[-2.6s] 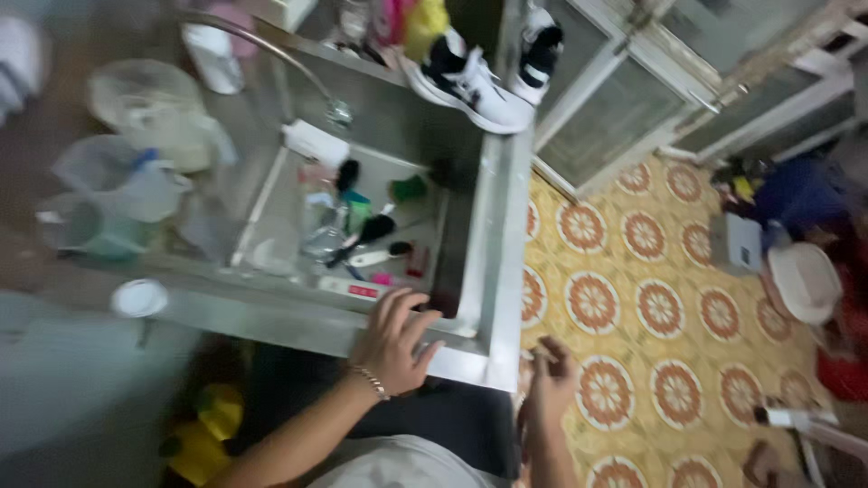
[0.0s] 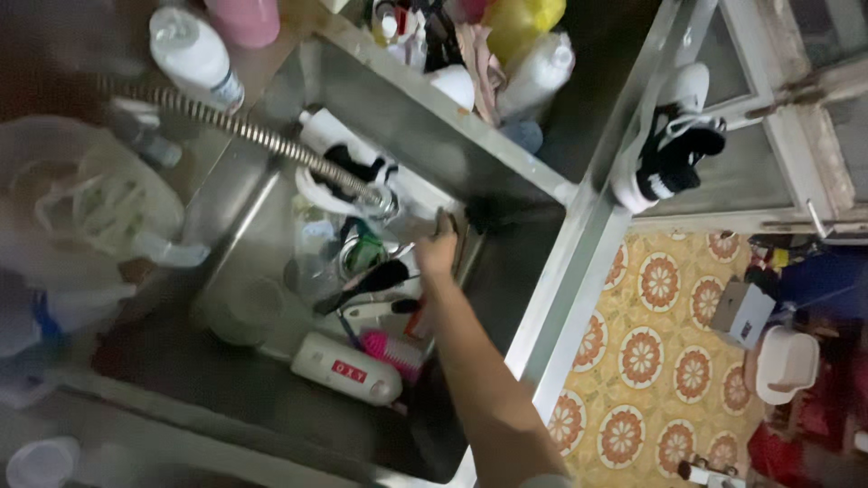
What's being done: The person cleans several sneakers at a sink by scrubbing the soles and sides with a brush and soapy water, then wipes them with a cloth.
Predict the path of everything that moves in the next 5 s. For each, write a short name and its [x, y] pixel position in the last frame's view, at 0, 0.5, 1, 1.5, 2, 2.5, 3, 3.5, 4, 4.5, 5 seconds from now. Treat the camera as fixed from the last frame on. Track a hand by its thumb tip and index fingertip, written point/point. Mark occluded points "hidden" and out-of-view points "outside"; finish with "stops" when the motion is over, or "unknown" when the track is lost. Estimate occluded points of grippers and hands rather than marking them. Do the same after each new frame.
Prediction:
black and white Puma sneaker: [355, 187] [352, 197] [372, 218] [372, 240] [356, 243] stops
black and white Puma sneaker: [667, 138] [667, 138] [667, 138] [667, 138] [671, 134] [495, 242] [407, 257] [371, 254] [386, 262] [405, 237] [400, 235]
right hand: [413, 222]/[436, 209] [391, 205]/[409, 194] [399, 220]/[397, 208] [424, 223]/[428, 205] [640, 181]/[700, 160] [511, 305]/[532, 289] [428, 322]/[427, 302] [390, 322]/[391, 296] [397, 325]/[406, 313] [429, 302]/[423, 286] [389, 229]/[395, 225]

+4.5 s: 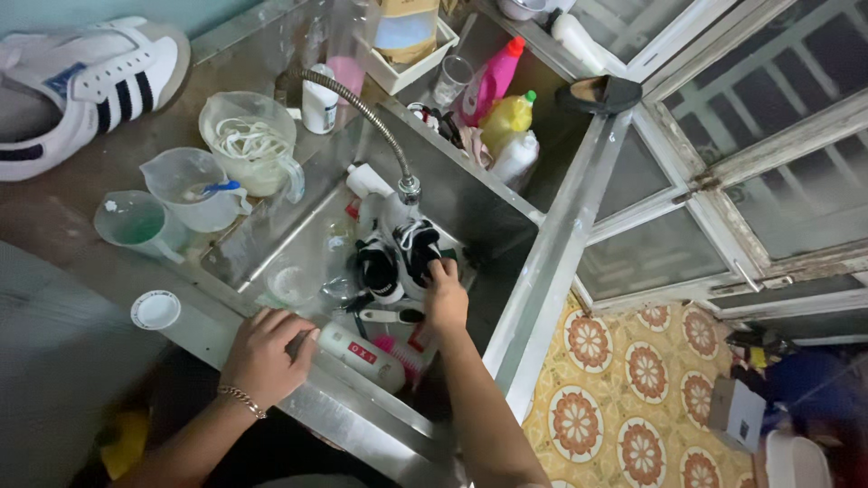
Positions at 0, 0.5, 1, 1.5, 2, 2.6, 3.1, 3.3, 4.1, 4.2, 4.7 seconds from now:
right hand: [433, 284]/[429, 270] [406, 230]/[410, 230] [411, 212]/[409, 202] [422, 217]/[422, 211] [399, 323]/[399, 322] [434, 328]/[436, 331] [440, 306]/[449, 293] [452, 300]/[444, 308] [382, 394]/[388, 374] [385, 387]/[389, 367] [429, 301]/[430, 300]

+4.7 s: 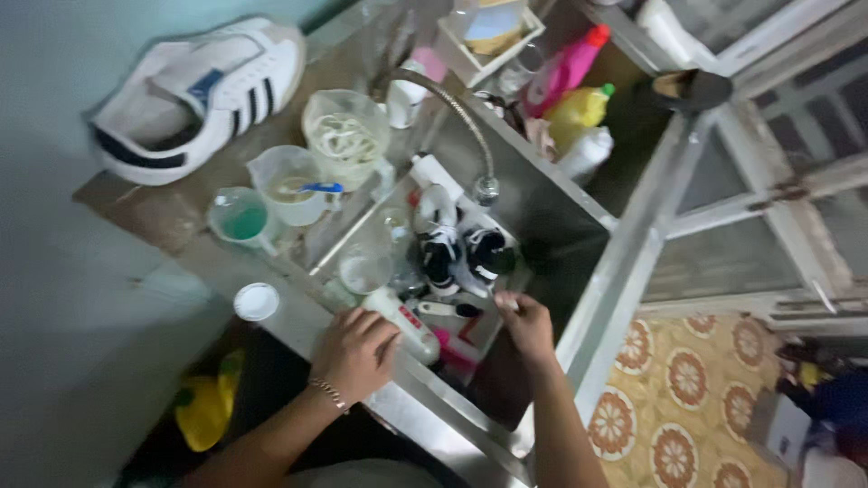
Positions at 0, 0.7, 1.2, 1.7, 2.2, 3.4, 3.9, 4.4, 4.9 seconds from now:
pink and blue toothbrush: [494, 294] [457, 232] [464, 248] [470, 237] [476, 231] [443, 272] [298, 305] [295, 315] [443, 275]
left hand: [398, 337]/[390, 342] [398, 330]/[394, 333] [418, 353]/[412, 353] outside outside [289, 327]/[237, 291] [269, 315]/[234, 288] [270, 312]/[232, 281] [272, 319]/[231, 284]
right hand: [497, 300]/[497, 298] [481, 202]/[482, 200] [472, 201]/[477, 204] [477, 201]/[472, 211] [480, 213]/[466, 208] [433, 283]/[438, 271] [311, 313]/[308, 307] [315, 320]/[306, 313] [446, 267]/[441, 277]

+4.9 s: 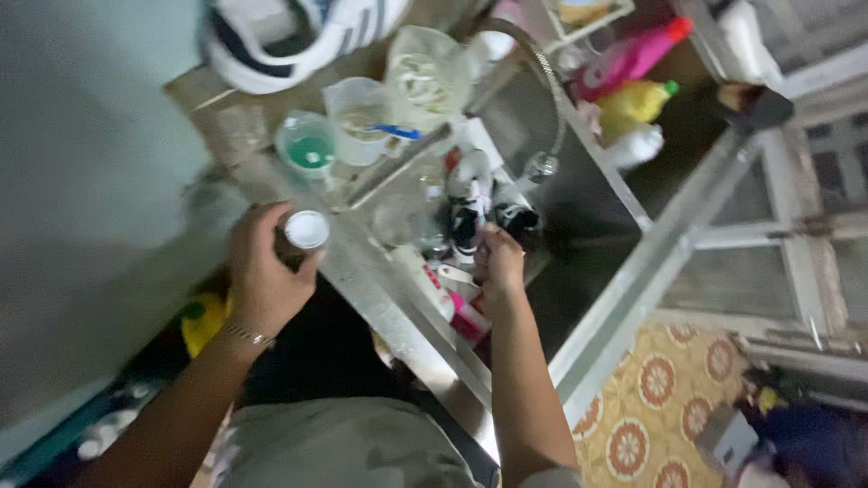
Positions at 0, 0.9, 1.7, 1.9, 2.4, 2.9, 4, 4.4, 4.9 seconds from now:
white Adidas sneaker with black stripes: [305, 34] [305, 34] [305, 34] [305, 34] [305, 34] [305, 34] [479, 341] stops
pink and blue toothbrush: [481, 237] [529, 208] [494, 230] [418, 225] [338, 240] [368, 234] [543, 360] [535, 363] [541, 354]
left hand: [319, 248]/[288, 204] [318, 245]/[275, 198] [324, 243]/[290, 204] [327, 245]/[289, 199] [322, 239]/[290, 199] [320, 250]/[277, 206] [412, 352]/[410, 360] stops
right hand: [486, 230]/[480, 239] [532, 218]/[531, 224] [500, 235]/[499, 236] [425, 241]/[422, 239] [354, 256]/[353, 246] [385, 241]/[378, 246] [545, 373]/[544, 372] [538, 376]/[539, 371] [543, 364]/[543, 360]

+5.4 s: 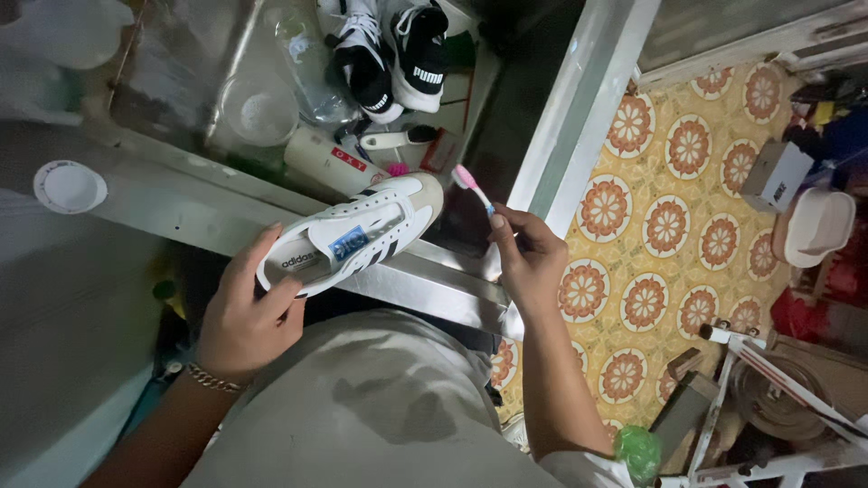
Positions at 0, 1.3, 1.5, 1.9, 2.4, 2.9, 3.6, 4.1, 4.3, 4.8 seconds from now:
pink and blue toothbrush: [487, 205] [474, 218] [477, 208] [471, 209] [382, 165] [100, 182] [285, 112] [478, 206] [473, 206] [504, 190]
left hand: [303, 276]/[297, 284] [304, 280]/[296, 288] [304, 276]/[298, 285] [305, 276]/[296, 286] [304, 279]/[307, 271] [306, 263]/[307, 267] [301, 271]/[301, 261] [300, 271]/[302, 277] stops
right hand: [496, 214]/[497, 206] [481, 228]/[482, 222] [483, 219]/[484, 213] [480, 218]/[481, 213] [396, 185]/[391, 163] [130, 178]/[137, 166] [310, 133]/[317, 127] [483, 212]/[488, 211] [477, 214]/[483, 213] [509, 206]/[510, 202]

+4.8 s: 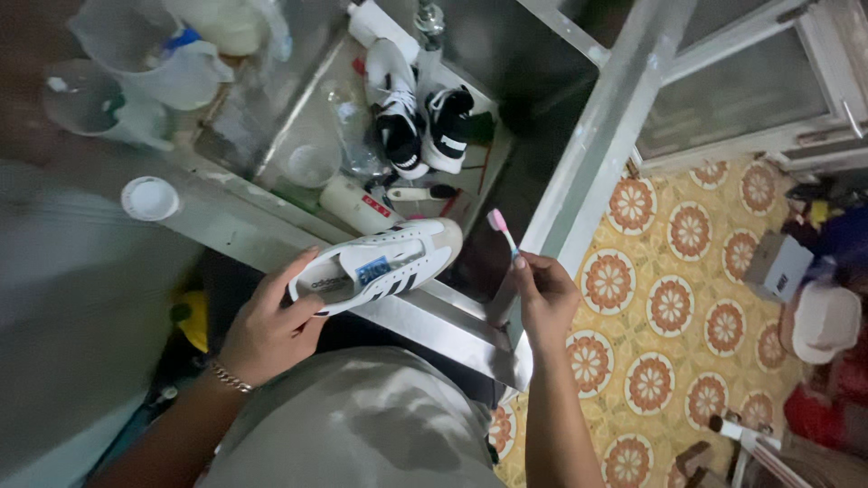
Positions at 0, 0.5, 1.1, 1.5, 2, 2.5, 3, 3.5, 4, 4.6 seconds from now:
black and white Puma sneaker: [395, 108] [395, 108] [395, 108] [395, 108] [395, 108] [395, 108] [395, 108] [390, 100] [442, 111] [422, 133]
white Adidas sneaker with black stripes: [376, 266] [376, 265] [340, 227] outside outside outside stops
pink and blue toothbrush: [513, 245] [483, 251] [520, 244] [520, 246] [508, 254] [461, 214] hidden hidden hidden hidden
left hand: [330, 299]/[322, 304] [334, 300]/[323, 303] [276, 279]/[268, 295] outside outside [343, 235]/[345, 225] [328, 216]/[326, 217] [326, 214]/[325, 219] [331, 221]/[328, 222] [429, 88]/[383, 81]
right hand: [517, 259]/[518, 256] [488, 259]/[490, 258] [527, 261]/[529, 259] [527, 259]/[526, 255] [515, 268]/[516, 262] [465, 225]/[469, 211] [395, 60]/[406, 38] [376, 166]/[397, 148] [448, 129]/[457, 123] [413, 183]/[423, 180]

